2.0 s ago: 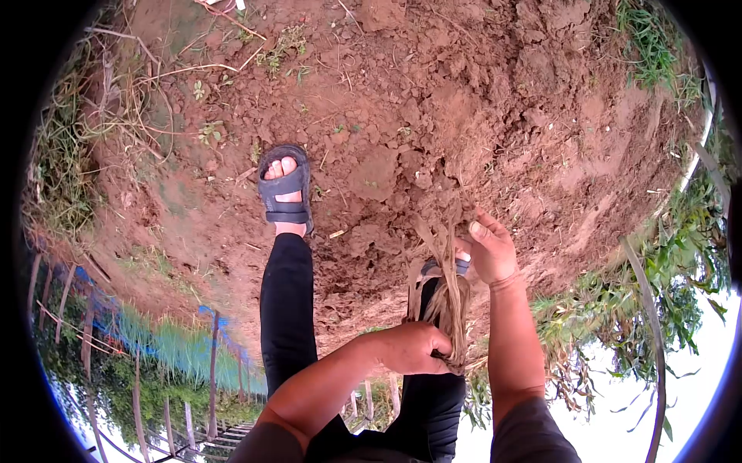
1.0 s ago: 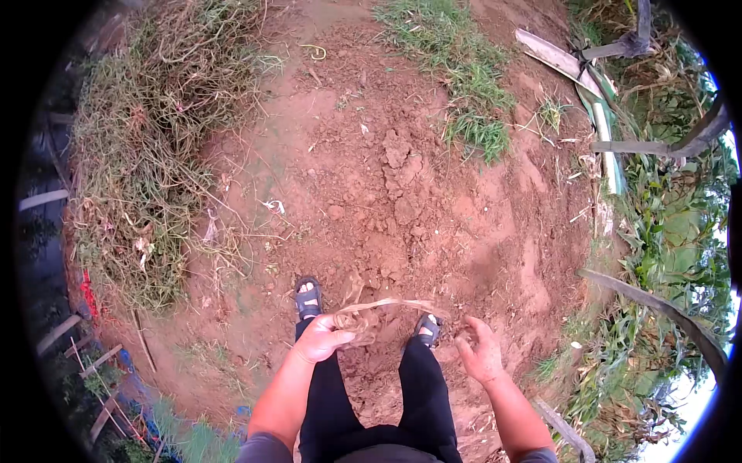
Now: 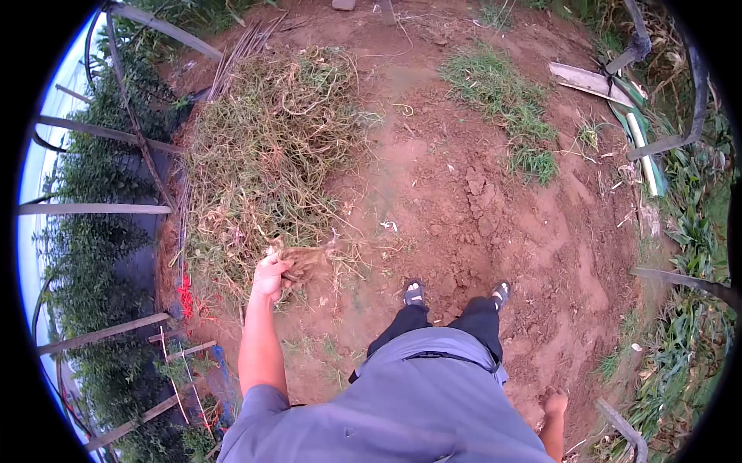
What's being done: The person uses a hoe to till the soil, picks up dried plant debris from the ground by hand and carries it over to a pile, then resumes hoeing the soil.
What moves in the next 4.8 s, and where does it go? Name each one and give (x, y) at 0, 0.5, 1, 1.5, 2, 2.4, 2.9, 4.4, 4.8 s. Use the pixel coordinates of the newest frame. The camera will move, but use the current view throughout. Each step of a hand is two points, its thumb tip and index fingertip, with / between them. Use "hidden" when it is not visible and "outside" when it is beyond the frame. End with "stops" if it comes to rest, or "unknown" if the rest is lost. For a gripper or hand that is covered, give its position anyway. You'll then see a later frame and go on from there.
bunch of dried brown debris: (301, 259) (267, 291) (314, 288) (335, 295) (317, 311) (307, 326) (316, 323) (269, 89) (274, 111)
left hand: (291, 263)/(292, 260) (269, 288)/(270, 281) (304, 285)/(306, 276) (330, 289)/(332, 283) (315, 305)/(317, 300) (303, 322)/(303, 318) (304, 321)/(302, 319) (263, 93)/(262, 94) (272, 108)/(268, 114)
right hand: (546, 388)/(545, 388) (546, 362)/(544, 363) (549, 370)/(547, 371) (548, 375)/(548, 373) (560, 362)/(564, 358) (556, 342)/(558, 343) (542, 247)/(544, 251) (464, 49)/(464, 53) (461, 29)/(463, 31)

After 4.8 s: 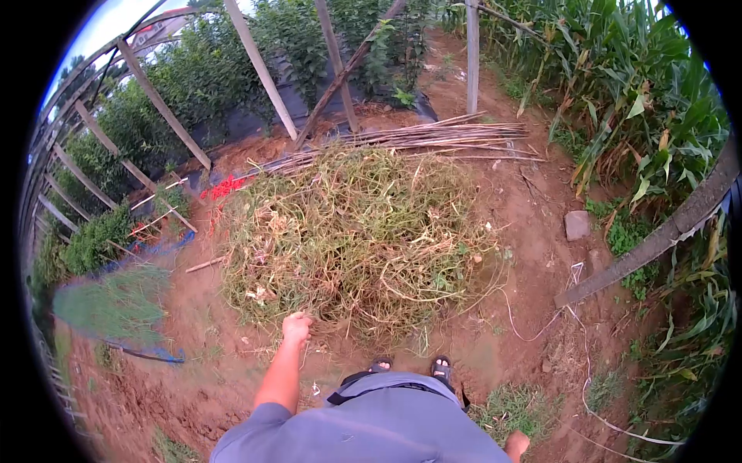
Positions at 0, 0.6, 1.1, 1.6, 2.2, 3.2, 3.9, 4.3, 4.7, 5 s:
bunch of dried brown debris: (311, 321) (285, 422) outside outside outside outside (236, 443) (227, 404) (242, 380) (241, 365)
left hand: (311, 319)/(309, 313) (270, 412)/(268, 409) outside outside outside outside outside outside outside outside
right hand: (515, 436)/(516, 436) (532, 345)/(530, 345) (500, 337)/(499, 341) (434, 359)/(432, 357) (368, 345)/(369, 344) outside (238, 449)/(236, 443) (219, 405)/(218, 402) (234, 380)/(237, 375) (232, 362)/(235, 361)

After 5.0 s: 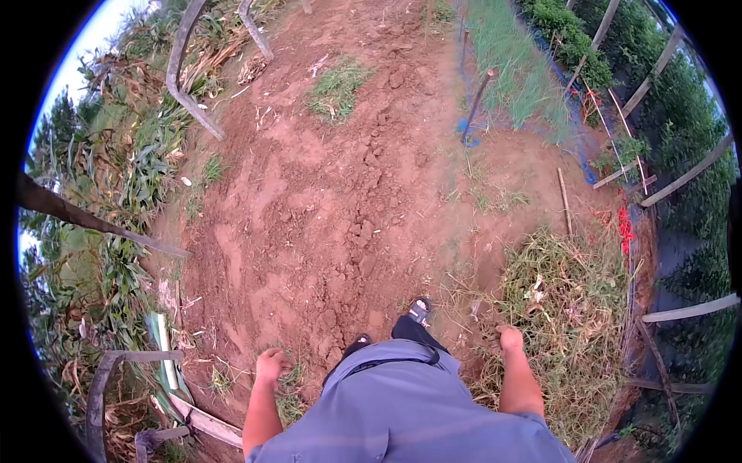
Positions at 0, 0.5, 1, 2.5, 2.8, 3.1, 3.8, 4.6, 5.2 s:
bunch of dried brown debris: (493, 336) (518, 307) (540, 241) (513, 107) (504, 99) (490, 81) (451, 52) (440, 99) (440, 99)
left hand: (283, 353)/(285, 351) (313, 302)/(314, 302) (333, 208)/(333, 212) (412, 196)/(411, 202) (415, 212)/(416, 215) (413, 205)/(413, 207) (473, 161)/(473, 166) (456, 196)/(459, 199) (410, 147)/(412, 150)
right hand: (499, 326)/(498, 325) (526, 297)/(525, 292) (552, 233)/(551, 232) (517, 103)/(517, 105) (506, 93)/(507, 94) (490, 74)/(487, 75) (472, 48)/(474, 49) (501, 67)/(504, 69) (500, 71)/(502, 75)

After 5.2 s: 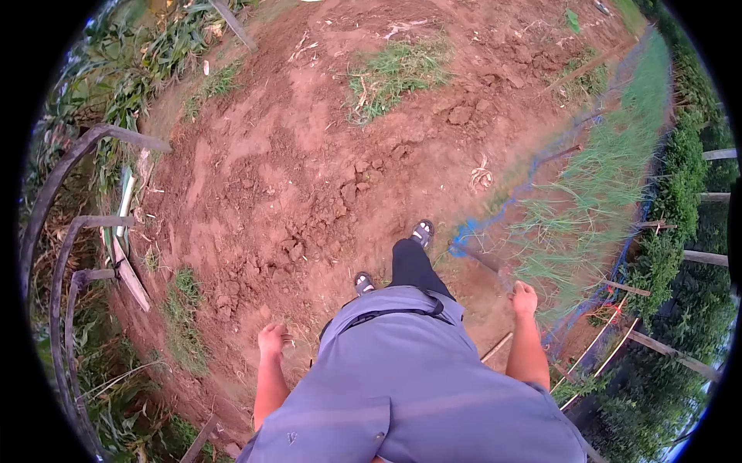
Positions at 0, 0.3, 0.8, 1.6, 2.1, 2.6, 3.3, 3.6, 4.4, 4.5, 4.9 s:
hoe with long wooden handle: (589, 65) (589, 65) (589, 65) (589, 65) (609, 105) (588, 103) (554, 29) (539, 11) (514, 10) (515, 12) (506, 0)
left hand: (283, 324)/(285, 326) (307, 263)/(308, 267) (367, 111)/(367, 115) (488, 32)/(485, 35) (504, 33)/(503, 36) (524, 5)/(523, 7) outside outside outside outside outside
right hand: (516, 282)/(515, 284) (510, 259)/(507, 264) (542, 213)/(541, 214) (641, 44)/(646, 47) (652, 81)/(647, 85) (632, 80)/(629, 85) (626, 17)/(625, 21) (618, 24)/(618, 27) outside stops

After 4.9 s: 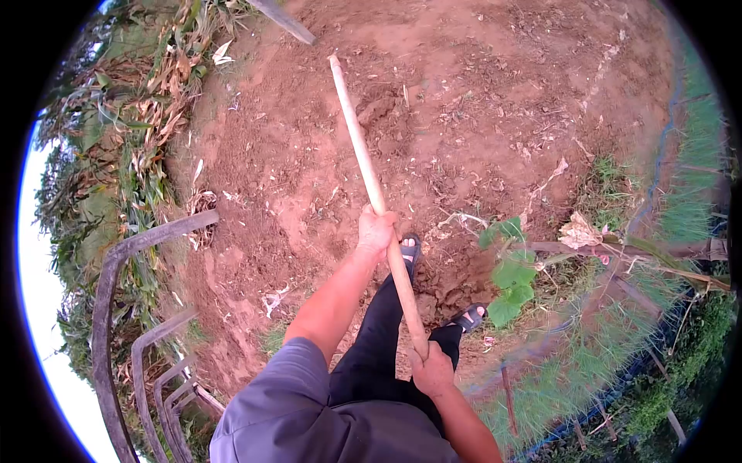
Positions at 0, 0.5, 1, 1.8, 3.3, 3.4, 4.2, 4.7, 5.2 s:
hoe with long wooden handle: (376, 199) (398, 248) (335, 221) (390, 279) (336, 313) (314, 311) (362, 351) (267, 342) (330, 345)
left hand: (396, 214)/(386, 210) (417, 267)/(409, 263) (360, 240)/(350, 237) (406, 303)/(402, 302) (365, 349)/(361, 347) (350, 356)/(344, 353) (392, 387)/(392, 388) (304, 386)/(299, 382) (352, 367)/(351, 367)
right hand: (408, 352)/(424, 348) (426, 386)/(443, 386) (407, 365)/(423, 358) (436, 429)/(454, 426) (393, 420)/(407, 413) (389, 420)/(400, 410) (423, 442)/(432, 437) (371, 414)/(376, 403) (380, 430)/(387, 427)

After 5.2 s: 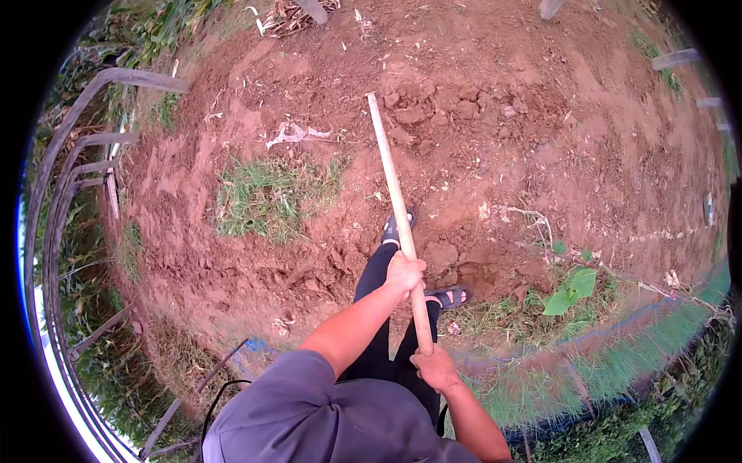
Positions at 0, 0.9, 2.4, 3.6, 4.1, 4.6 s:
hoe with long wooden handle: (402, 222) (329, 210) (295, 237) (252, 252) (177, 212) (228, 234)
left hand: (424, 264)/(415, 263) (365, 254)/(353, 243) (296, 274)/(294, 269) (265, 280)/(264, 279) (192, 232)/(190, 227) (239, 247)/(238, 249)
right hand: (413, 358)/(417, 358) (392, 377)/(408, 368) (275, 394)/(294, 393) (259, 373)/(267, 374) (236, 319)/(245, 312) (245, 335)/(253, 335)

